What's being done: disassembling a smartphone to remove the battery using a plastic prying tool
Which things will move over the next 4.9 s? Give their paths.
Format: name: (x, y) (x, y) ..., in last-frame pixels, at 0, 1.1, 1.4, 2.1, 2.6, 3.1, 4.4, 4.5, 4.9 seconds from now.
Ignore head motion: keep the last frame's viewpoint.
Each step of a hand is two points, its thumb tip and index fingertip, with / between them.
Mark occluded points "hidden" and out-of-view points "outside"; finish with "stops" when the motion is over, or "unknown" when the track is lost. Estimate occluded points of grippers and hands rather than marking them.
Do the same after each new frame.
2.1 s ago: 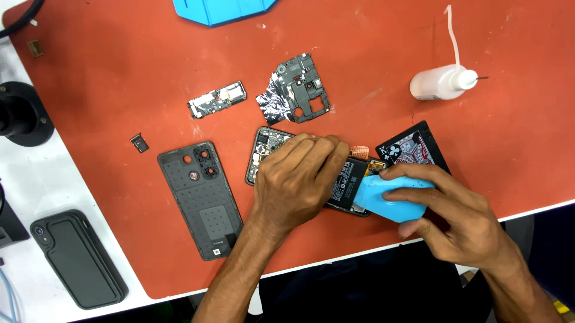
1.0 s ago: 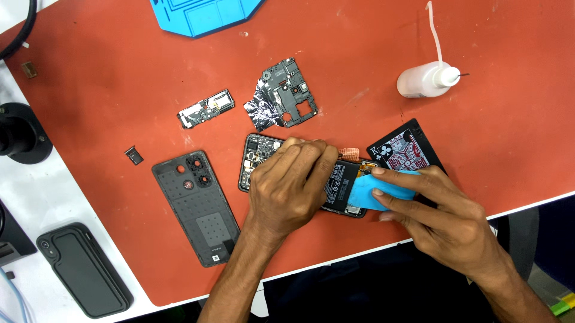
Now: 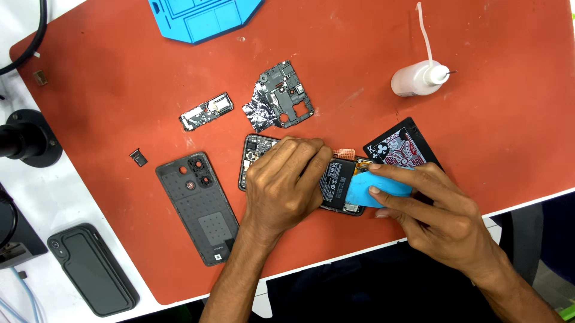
blue plastic prying tool: (379, 188) (388, 185) (386, 187) (419, 172) (395, 157) (382, 163) (360, 130) stops
left hand: (305, 150)/(325, 154) (357, 178)/(334, 156) (344, 169)/(331, 152) (336, 151)/(329, 154) (316, 149)/(328, 148) (328, 149)/(329, 147) (314, 156)/(327, 153) (316, 158)/(328, 155) (313, 163)/(328, 159)
right hand: (382, 198)/(375, 193) (378, 217)/(378, 190) (377, 220)/(380, 187) (418, 187)/(461, 137) (405, 161)/(430, 153) (392, 166)/(416, 158) (367, 149)/(382, 134) (369, 147)/(382, 131) (368, 147)/(372, 126)

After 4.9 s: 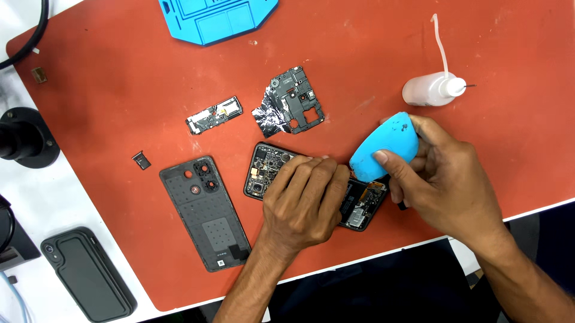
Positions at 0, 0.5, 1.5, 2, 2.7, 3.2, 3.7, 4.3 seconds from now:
blue plastic prying tool: (386, 147) (439, 168) (453, 127) stops
left hand: (330, 174)/(342, 169) (316, 172)/(339, 169) (311, 173)/(337, 167) (310, 167)/(336, 167) (335, 173)/(343, 171) (336, 159)/(344, 158) (323, 159)/(338, 160) (323, 159)/(339, 160)
right hand: (380, 157)/(384, 136) (427, 169)/(446, 135) (360, 203)/(357, 167) (360, 200)/(355, 167) (352, 161)/(349, 164) (355, 156)/(358, 163) (359, 155)/(361, 162) (360, 154)/(361, 162)

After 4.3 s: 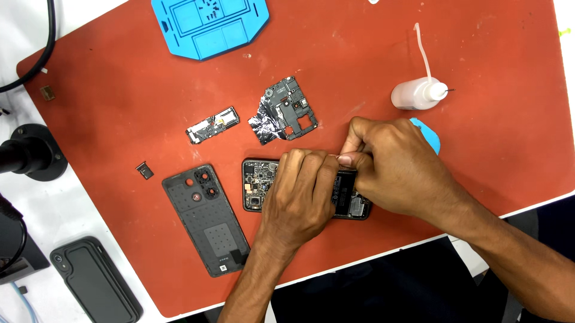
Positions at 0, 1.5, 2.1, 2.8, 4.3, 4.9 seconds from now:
blue plastic prying tool: (429, 136) (429, 136) (429, 136) (428, 155) (396, 152) (374, 164)
opened smartphone with battery: (307, 188) (317, 184) (322, 183) (335, 181) (319, 188) (321, 199)
left hand: (317, 163)/(333, 163) (326, 173)/(300, 127) (352, 164)/(351, 154) (339, 141)/(339, 150) (330, 140)/(329, 148) (334, 165)/(323, 148)
right hand: (354, 156)/(356, 164) (343, 156)/(340, 161) (359, 160)/(362, 161) (415, 157)/(437, 140) (381, 168)/(401, 156) (364, 175)/(395, 192)

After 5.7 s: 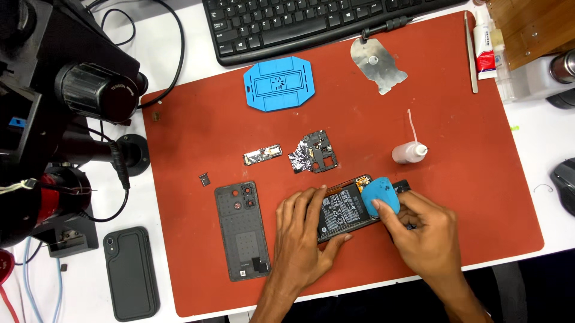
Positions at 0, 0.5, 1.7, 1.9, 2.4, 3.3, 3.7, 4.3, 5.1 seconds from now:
blue plastic prying tool: (380, 196) (389, 191) (389, 189) (389, 188) (389, 187) (389, 189) (388, 188) (387, 187) (392, 192)
left hand: (352, 232)/(324, 187) (352, 231)/(327, 188) (340, 229)/(364, 217) (335, 229)/(369, 220) (363, 230)/(369, 192) (316, 215)/(361, 183) (304, 247)/(363, 185) (327, 244)/(364, 188) (333, 236)/(366, 188)
right hand: (377, 202)/(393, 222) (388, 199)/(398, 190) (385, 196)/(389, 204) (385, 195)/(398, 188) (384, 196)/(400, 190) (383, 197)/(403, 195) stops

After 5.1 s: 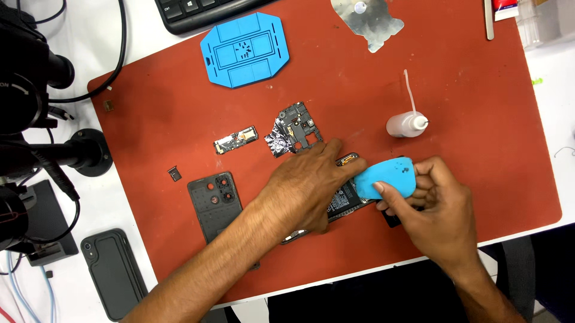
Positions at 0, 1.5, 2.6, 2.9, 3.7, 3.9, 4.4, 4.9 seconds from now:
blue plastic prying tool: (386, 179) (374, 172) (426, 165) (441, 160) (436, 165) (402, 179) (386, 171) (383, 170)
left hand: (324, 225)/(358, 169) (338, 231)/(350, 169) (341, 231)/(337, 167) (333, 191)/(329, 167) (321, 172)/(320, 173) (316, 169)/(318, 175) (320, 178)/(315, 178) (305, 180)/(320, 173)
right hand: (377, 187)/(398, 178) (370, 178)/(391, 196) (425, 173)/(448, 198) (440, 167)/(450, 189) (437, 169)/(440, 177) (410, 180)/(405, 179) (394, 172)/(385, 172) (390, 171)/(383, 173)

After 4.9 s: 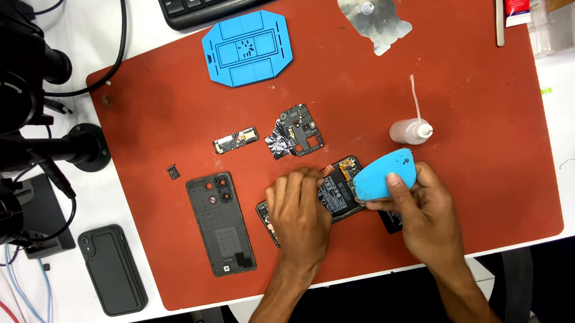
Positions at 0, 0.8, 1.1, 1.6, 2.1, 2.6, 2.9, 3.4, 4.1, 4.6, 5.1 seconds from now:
blue plastic prying tool: (385, 175) (383, 185) (376, 184) (371, 178) (375, 177) (373, 177) (373, 177) (386, 176) (433, 160) stops
left hand: (305, 183)/(321, 176) (301, 183)/(319, 180) (303, 180)/(319, 179) (306, 172)/(316, 176) (318, 171)/(321, 179) (342, 234)/(353, 189) (314, 246)/(347, 179) (318, 230)/(348, 178) (329, 233)/(349, 185) (353, 224)/(357, 180) (346, 200)/(351, 186)
right hand: (393, 176)/(385, 178) (388, 188)/(390, 193) (379, 188)/(386, 190) (369, 186)/(386, 202) (378, 179)/(382, 207) (375, 178)/(373, 202) (374, 180)/(372, 207) (387, 179)/(383, 201) (369, 216)/(391, 179) (349, 227)/(360, 179) (348, 227)/(358, 189)

